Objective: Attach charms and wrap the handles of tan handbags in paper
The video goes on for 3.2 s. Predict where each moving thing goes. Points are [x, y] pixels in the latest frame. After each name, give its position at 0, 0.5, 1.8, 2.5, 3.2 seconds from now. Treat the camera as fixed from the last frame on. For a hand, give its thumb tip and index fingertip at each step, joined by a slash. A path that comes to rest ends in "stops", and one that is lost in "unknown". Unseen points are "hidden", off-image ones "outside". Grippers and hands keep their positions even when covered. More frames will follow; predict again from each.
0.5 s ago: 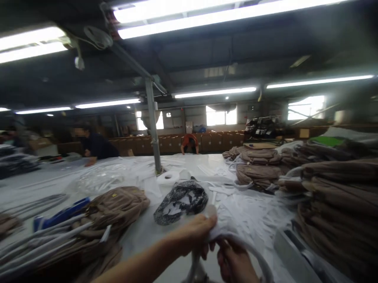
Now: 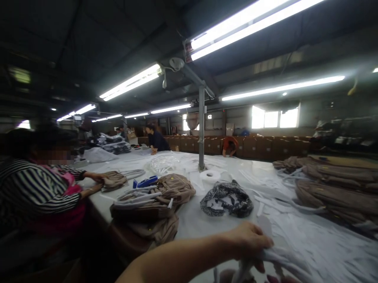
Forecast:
tan handbag with paper-wrapped handles: [260, 277] [259, 275] [291, 271] [295, 277] [300, 282]
small white paper strip: [264, 230] [279, 225] [287, 222] [298, 236] [296, 218]
left hand: [271, 249]/[270, 254] [276, 220]/[277, 221] [287, 220]/[280, 223] [300, 238]/[296, 244] [303, 211]/[293, 214]

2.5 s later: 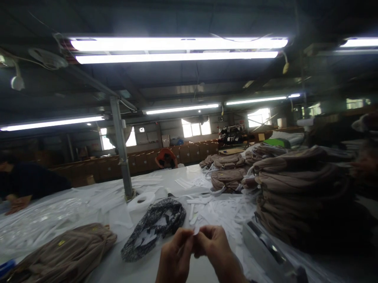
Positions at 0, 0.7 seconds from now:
small white paper strip: [195, 233] [195, 215]
left hand: [194, 235]/[195, 241] [199, 206]/[195, 212]
right hand: [191, 228]/[191, 242] [196, 216]/[196, 218]

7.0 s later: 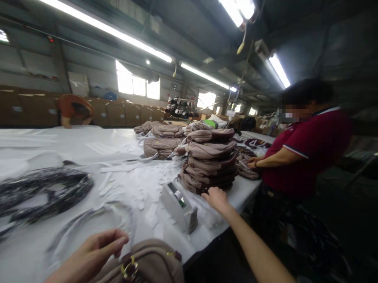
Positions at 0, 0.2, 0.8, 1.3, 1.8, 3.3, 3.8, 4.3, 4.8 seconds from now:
tan handbag with paper-wrapped handles: [127, 271] outside outside stops
leopard-print charm with gold ring: [133, 277] [133, 277] [133, 277] outside [128, 282] outside [137, 282] [133, 281] [130, 281]
left hand: [135, 236]/[125, 252] [105, 270]/[105, 281] outside outside [120, 281]/outside outside outside outside [128, 278]/outside
right hand: [204, 196]/[210, 197] [202, 192]/[209, 191] [153, 253]/[152, 250] [140, 267]/[134, 267] [141, 260]/[135, 269] outside/[138, 282] outside/[144, 274] outside outside

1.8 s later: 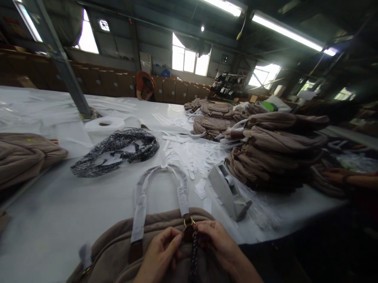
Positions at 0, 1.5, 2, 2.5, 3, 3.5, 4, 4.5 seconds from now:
left hand: [182, 233]/[181, 242] [183, 246]/[182, 259] [189, 239]/[190, 251] [191, 241]/[192, 251] [189, 235]/[185, 247] [190, 236]/[186, 246] [192, 239]/[192, 251] [189, 233]/[185, 243]
right hand: [198, 226]/[192, 230] [196, 260]/[194, 240] [196, 259]/[197, 236] [196, 260]/[193, 242] [193, 260]/[187, 249] [194, 247]/[190, 255] [196, 248]/[193, 255] [195, 239]/[190, 243]

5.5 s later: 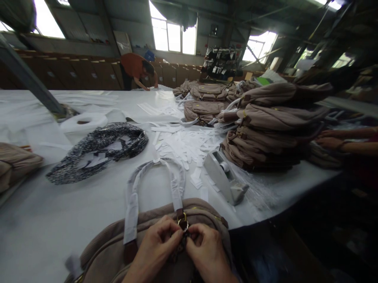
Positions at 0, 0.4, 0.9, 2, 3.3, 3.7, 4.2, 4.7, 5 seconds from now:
left hand: [181, 229]/[179, 239] [179, 233]/[178, 243] [182, 230]/[182, 240] [180, 231]/[189, 236] [182, 226]/[180, 226] [188, 220]/[185, 229] [186, 222]/[178, 229] [188, 219]/[182, 229] [186, 220]/[183, 228]
right hand: [191, 239]/[185, 234] [187, 237]/[185, 234] [184, 235]/[186, 230] [185, 227]/[184, 231] [197, 220]/[191, 214] [200, 219]/[199, 221] [196, 223]/[191, 229] [194, 220]/[189, 213] [188, 220]/[184, 217]

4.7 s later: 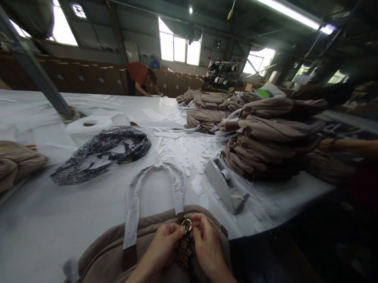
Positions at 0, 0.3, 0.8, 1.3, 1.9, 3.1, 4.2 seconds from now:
left hand: [189, 226]/[183, 236] [187, 227]/[184, 235] [186, 227]/[186, 235] [181, 211]/[180, 218] [186, 209]/[183, 211] [177, 205]/[174, 210] [178, 216]/[177, 225]
right hand: [195, 227]/[190, 220] [189, 227]/[185, 224] [191, 227]/[188, 231] [197, 207]/[196, 209] [197, 211]/[190, 218] [187, 216]/[182, 223] [188, 218]/[181, 219]

